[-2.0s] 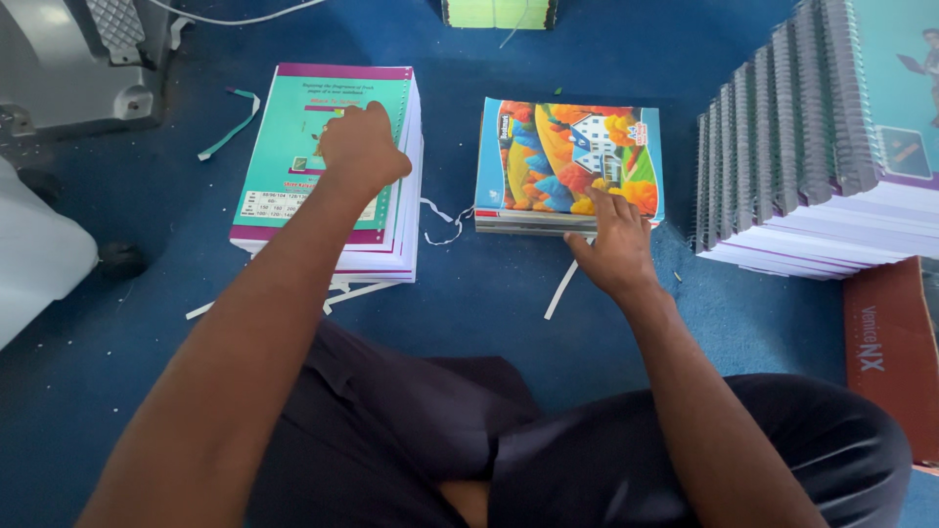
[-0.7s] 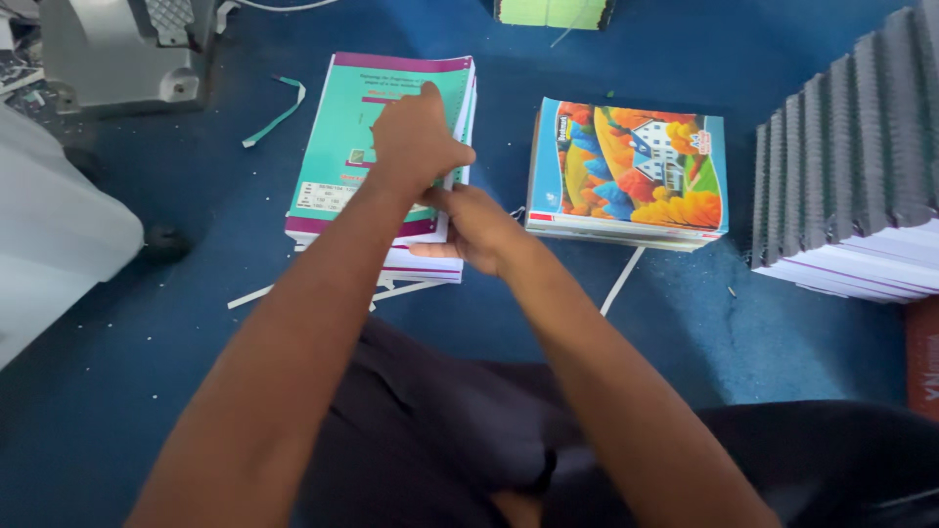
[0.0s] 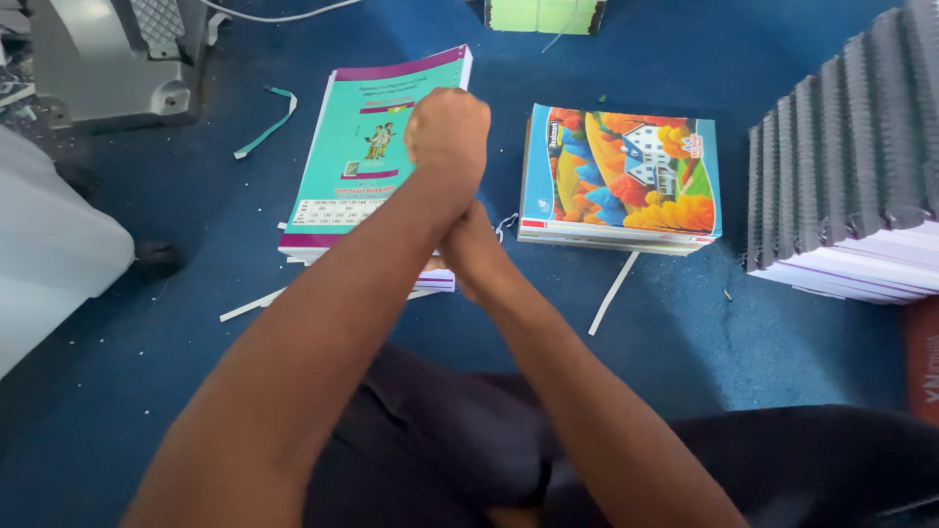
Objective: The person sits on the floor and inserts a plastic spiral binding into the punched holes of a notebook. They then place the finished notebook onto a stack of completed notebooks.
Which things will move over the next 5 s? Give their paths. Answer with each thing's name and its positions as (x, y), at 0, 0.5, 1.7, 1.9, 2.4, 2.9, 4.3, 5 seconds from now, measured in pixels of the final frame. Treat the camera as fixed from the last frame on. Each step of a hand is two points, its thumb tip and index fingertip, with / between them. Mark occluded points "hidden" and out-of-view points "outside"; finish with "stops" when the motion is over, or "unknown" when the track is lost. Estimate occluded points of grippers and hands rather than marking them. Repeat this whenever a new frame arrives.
teal and purple punched notebook: (384, 150) (582, 31) (690, 97) (691, 98) (697, 91) (693, 98) (642, 163) (616, 143)
left hand: (444, 133)/(455, 118) (547, 91)/(537, 65) (597, 103)/(593, 48) (598, 103)/(573, 51) (600, 112)/(590, 83) (598, 115)/(585, 78) (584, 154)/(581, 143) (562, 151)/(554, 152)
right hand: (424, 202)/(408, 199) (518, 211)/(513, 184) (720, 125)/(765, 70) (718, 125)/(752, 78) (725, 125)/(749, 88) (719, 131)/(738, 93) (721, 142)/(706, 152) (793, 130)/(687, 133)

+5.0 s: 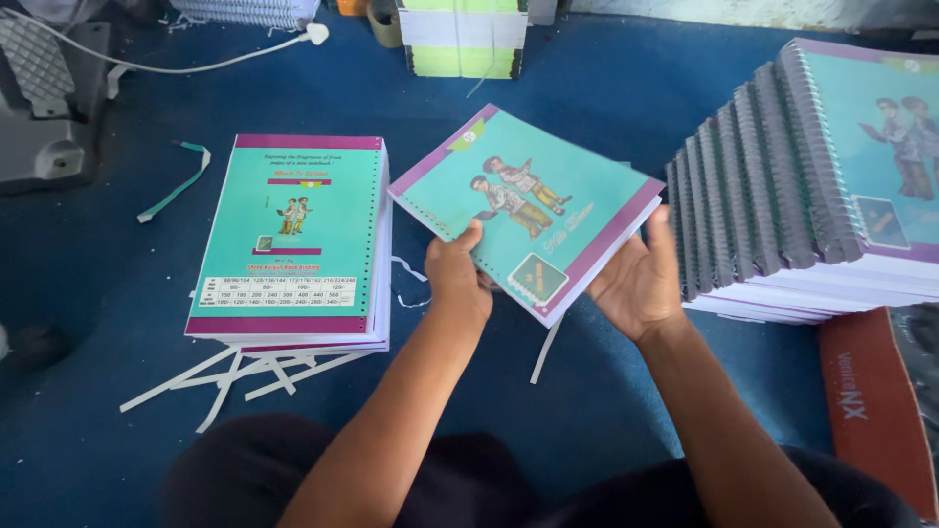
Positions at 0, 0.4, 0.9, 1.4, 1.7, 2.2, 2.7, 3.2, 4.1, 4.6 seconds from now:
teal and purple punched notebook: (525, 210) (519, 227) (566, 212) (576, 224) (591, 190) (574, 198) (579, 206) (579, 195) (578, 203) (576, 203)
left hand: (477, 217)/(470, 216) (487, 236)/(472, 235) (378, 191)/(453, 196) (469, 217)/(474, 208) (473, 203)/(473, 177) (470, 211)/(465, 183) (480, 214)/(461, 176) (475, 207)/(462, 178) (475, 139)/(474, 158) (468, 141)/(471, 165)
right hand: (671, 208)/(588, 199) (578, 254)/(578, 237) (635, 238)/(622, 212) (659, 244)/(647, 210) (660, 217)/(659, 190) (648, 231)/(653, 202) (654, 231)/(665, 197) (651, 215)/(663, 187) (714, 165)/(691, 164) (704, 173)/(689, 167)

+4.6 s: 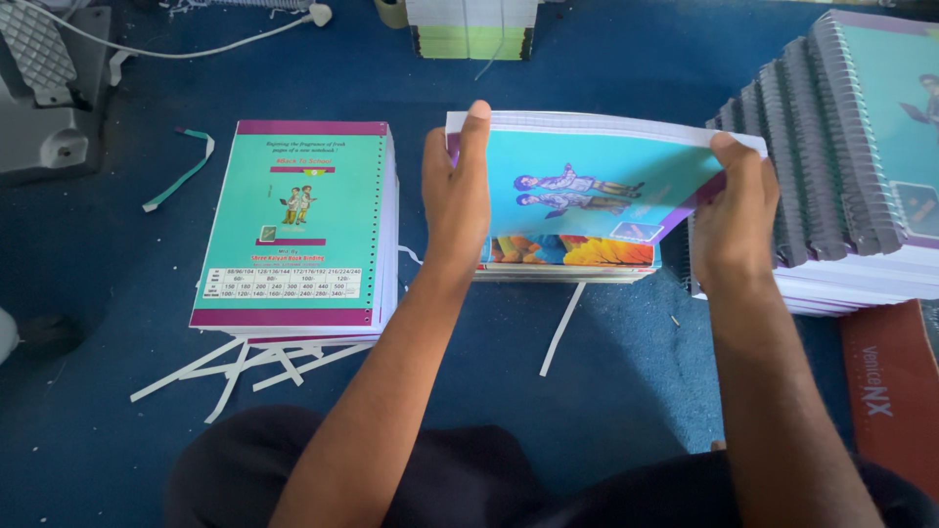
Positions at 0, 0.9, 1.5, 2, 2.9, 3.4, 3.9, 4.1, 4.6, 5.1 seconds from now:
teal and purple punched notebook: (590, 180) (599, 170) (593, 173) (581, 188) (569, 211) stops
left hand: (477, 113)/(480, 140) (489, 186)/(479, 161) (491, 193)/(480, 167) (490, 195)/(480, 175) (492, 207)/(481, 198) (494, 208)/(477, 205) (496, 217)/(452, 178) (494, 221)/(471, 177) (506, 215)/(483, 189) (550, 217)/(561, 212)
right hand: (727, 148)/(711, 142) (662, 202)/(673, 174) (657, 205)/(667, 178) (651, 208)/(659, 186) (639, 223)/(651, 206) (638, 226)/(689, 176) (636, 230)/(692, 179) (635, 231)/(650, 202) (636, 223)/(638, 218) (670, 212)/(668, 205)

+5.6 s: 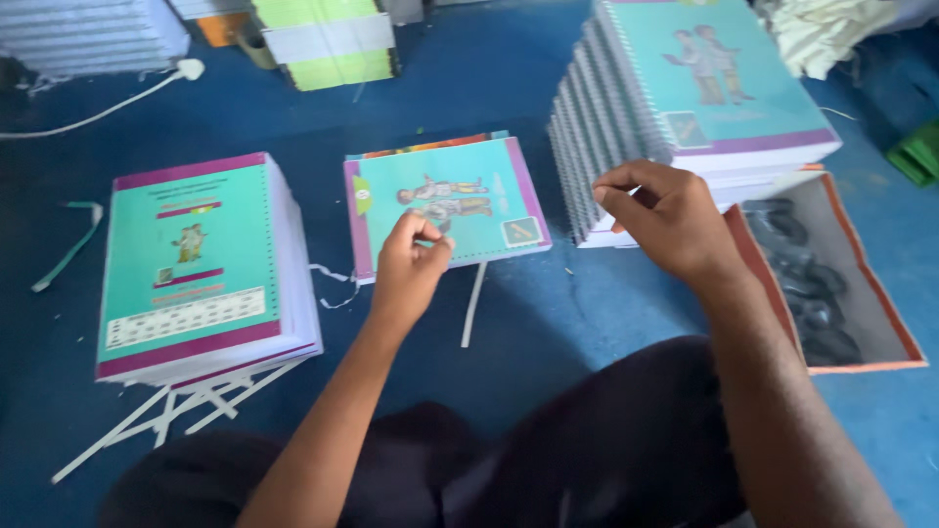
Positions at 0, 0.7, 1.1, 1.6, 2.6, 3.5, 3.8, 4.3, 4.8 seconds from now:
clear plastic spiral coil: hidden hidden hidden (819, 283) (515, 260) (404, 276) (422, 253) (416, 253) (424, 265)
left hand: (451, 242)/(437, 239) (486, 265)/(486, 260) (490, 269)/(491, 264) (491, 270)/(493, 266) (518, 300)/(497, 261) (414, 280)/(418, 267) (394, 269)/(407, 257) (356, 272)/(356, 256) (360, 293)/(373, 293)
right hand: (602, 197)/(601, 192) (823, 248)/(816, 251) (810, 300)/(798, 285) (835, 281)/(841, 278) (557, 247)/(546, 234) (438, 262)/(428, 262) (464, 232)/(454, 243) (496, 215)/(492, 229) (504, 200)/(505, 222)

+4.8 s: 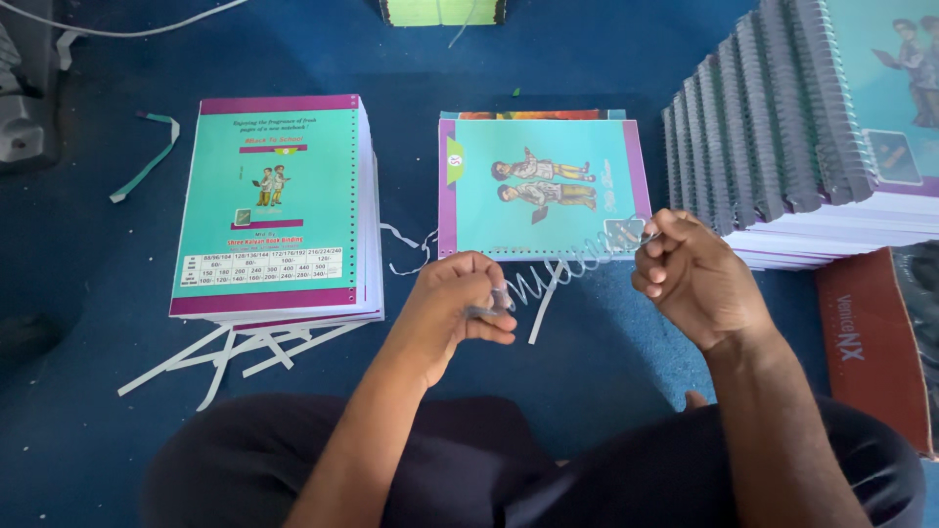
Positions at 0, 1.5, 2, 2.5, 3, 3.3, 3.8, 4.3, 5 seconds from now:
clear plastic spiral coil: (560, 270) (485, 210) (437, 227) (502, 207) (530, 252) (530, 257) (500, 217) (449, 183) (396, 202)
left hand: (487, 290)/(499, 291) (263, 210)/(273, 225) (106, 259)/(122, 251) (300, 218)/(300, 222) (491, 256)/(500, 266) (502, 256)/(514, 266) (400, 213)/(414, 220) (187, 174)/(196, 193) (60, 216)/(75, 220)
right hand: (668, 211)/(665, 239) (744, 194)/(741, 204) (758, 209)/(755, 213) (735, 194)/(735, 202) (599, 221)/(597, 227) (584, 233)/(577, 240) (644, 194)/(633, 206) (717, 179)/(715, 187) (714, 183)/(718, 195)

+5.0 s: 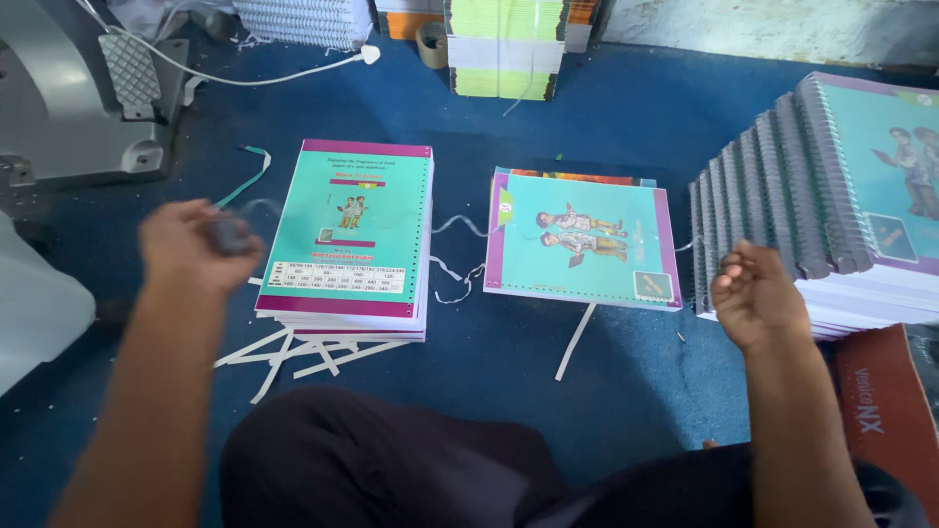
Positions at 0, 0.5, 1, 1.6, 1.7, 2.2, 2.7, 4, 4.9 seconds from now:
clear plastic spiral coil: (462, 226) (564, 261) (569, 283) (559, 281) (563, 281) (573, 282) (583, 284) (557, 237) (572, 249)
left hand: (199, 206)/(208, 210) (511, 254)/(514, 263) (541, 285)/(550, 300) (537, 273)/(553, 287) (543, 275)/(555, 289) (566, 287)/(576, 303) (565, 282)/(556, 290) (446, 235)/(441, 230) (486, 245)/(488, 246)
right hand: (742, 243)/(745, 253) (676, 251)/(668, 260) (636, 268)/(637, 252) (571, 305)/(566, 290) (569, 304)/(563, 289) (579, 298)/(573, 288) (624, 276)/(612, 272) (703, 259)/(689, 260) (694, 256)/(680, 253)

